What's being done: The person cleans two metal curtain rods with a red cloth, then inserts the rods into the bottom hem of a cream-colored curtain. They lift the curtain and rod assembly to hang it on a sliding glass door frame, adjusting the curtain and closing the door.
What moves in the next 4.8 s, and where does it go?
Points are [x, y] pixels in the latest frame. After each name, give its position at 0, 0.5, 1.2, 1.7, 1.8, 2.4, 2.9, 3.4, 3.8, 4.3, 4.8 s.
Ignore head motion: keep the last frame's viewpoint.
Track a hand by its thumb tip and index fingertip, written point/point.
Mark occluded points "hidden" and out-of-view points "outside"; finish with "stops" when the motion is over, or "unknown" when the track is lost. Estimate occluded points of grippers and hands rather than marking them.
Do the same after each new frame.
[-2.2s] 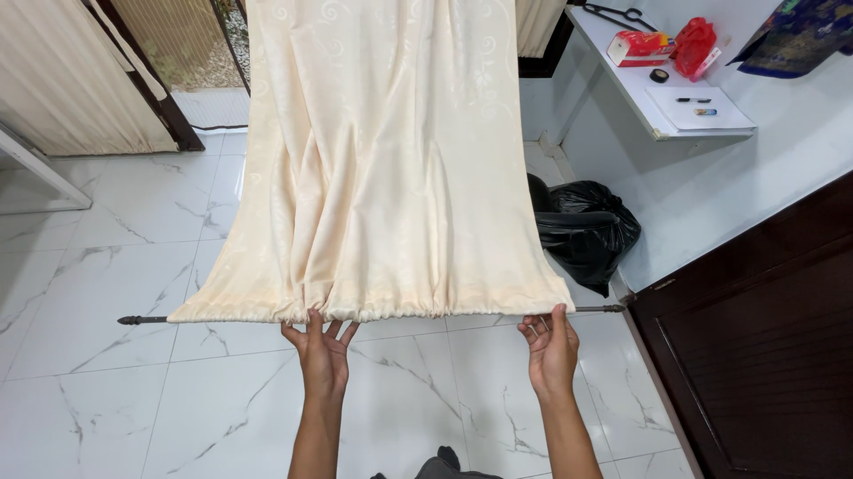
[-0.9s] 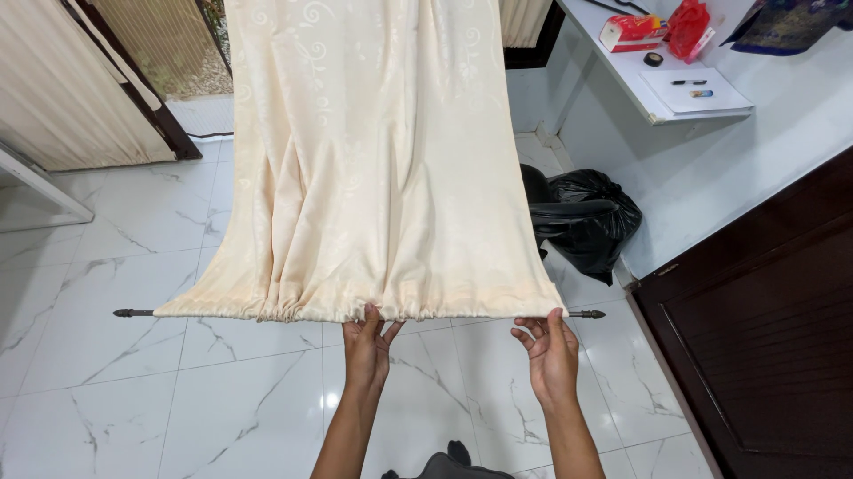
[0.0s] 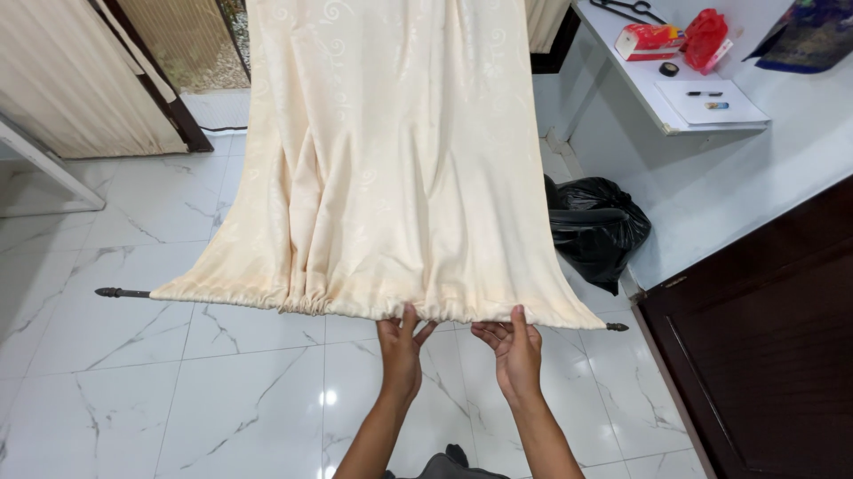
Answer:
cream curtain with metal rod: [393, 166] [389, 170] [389, 166] [390, 163] [388, 164] [392, 166] [394, 167] [390, 169] [380, 163] [387, 59] [387, 59]
left hand: [410, 306]/[403, 295] [383, 303]/[391, 305] [219, 293]/[241, 284] [222, 305]/[222, 301] [298, 306]/[289, 296] [429, 309]/[423, 299] [403, 307]/[393, 298] [379, 303]/[389, 302] [368, 324]/[379, 319] [317, 394]/[329, 387] [302, 319]/[314, 316]
right hand: [519, 307]/[493, 312] [540, 305]/[512, 309] [553, 300]/[530, 299] [553, 298]/[531, 297] [550, 299]/[528, 298] [549, 305]/[526, 306] [549, 306]/[525, 307] [553, 308]/[517, 307] [521, 342]/[501, 346] [485, 387]/[471, 391] [455, 322]/[444, 326]

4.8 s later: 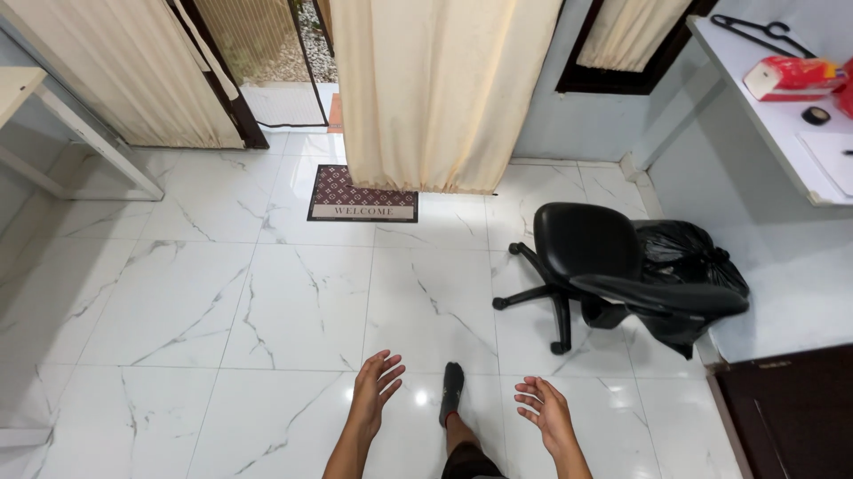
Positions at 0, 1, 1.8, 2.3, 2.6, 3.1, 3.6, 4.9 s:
dark-framed glass door with metal handle: [224, 77] [224, 77] [224, 77] [224, 77] [224, 77] [224, 77] [224, 77] outside
left hand: [378, 357]/[388, 353] [329, 119]/[333, 118] [362, 37]/[340, 27] [354, 28]/[341, 23] [367, 32]/[361, 33] [278, 37]/[281, 41] [179, 13]/[164, 7] [179, 8]/[161, 5]
right hand: [539, 377]/[525, 379] [532, 153]/[521, 156] [528, 47]/[542, 46] [543, 80]/[551, 77] [508, 143]/[509, 148] [345, 79]/[347, 88] [298, 59]/[298, 68] [268, 43]/[269, 52]

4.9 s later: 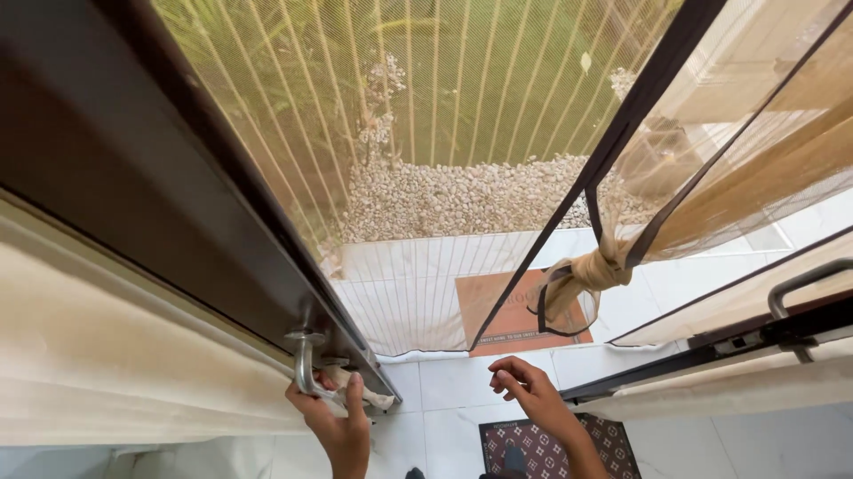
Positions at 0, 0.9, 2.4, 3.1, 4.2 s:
dark-framed glass door with metal handle: [207, 253] [408, 187] [659, 211] [758, 218] [782, 225]
left hand: [356, 376]/[317, 372] [484, 385]/[447, 359] [647, 390]/[616, 355] [705, 398]/[660, 337] [735, 419]/[679, 339]
right hand: [499, 371]/[490, 372] [542, 374]/[531, 370] [682, 373]/[666, 366] [703, 372]/[722, 343] [695, 375]/[736, 338]

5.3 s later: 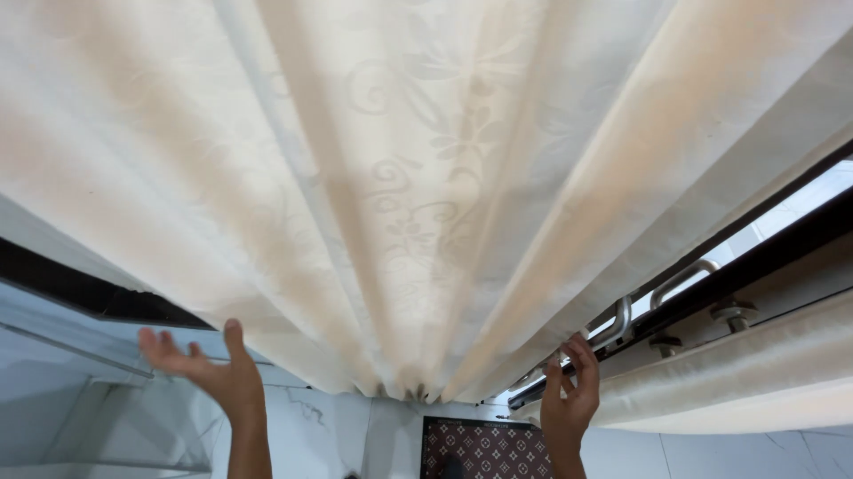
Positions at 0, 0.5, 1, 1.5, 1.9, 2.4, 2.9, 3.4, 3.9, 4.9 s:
cream curtain with metal rod: [413, 186] [413, 186] [439, 198] [423, 258] [408, 378] outside outside outside outside outside
left hand: [240, 325]/[154, 332] [306, 310]/[240, 277] [404, 372]/[398, 334] [403, 471]/[357, 397] outside outside outside outside outside outside
right hand: [556, 362]/[567, 347] [493, 324]/[510, 300] [386, 381]/[403, 350] [404, 432]/[406, 427] outside outside outside outside outside outside

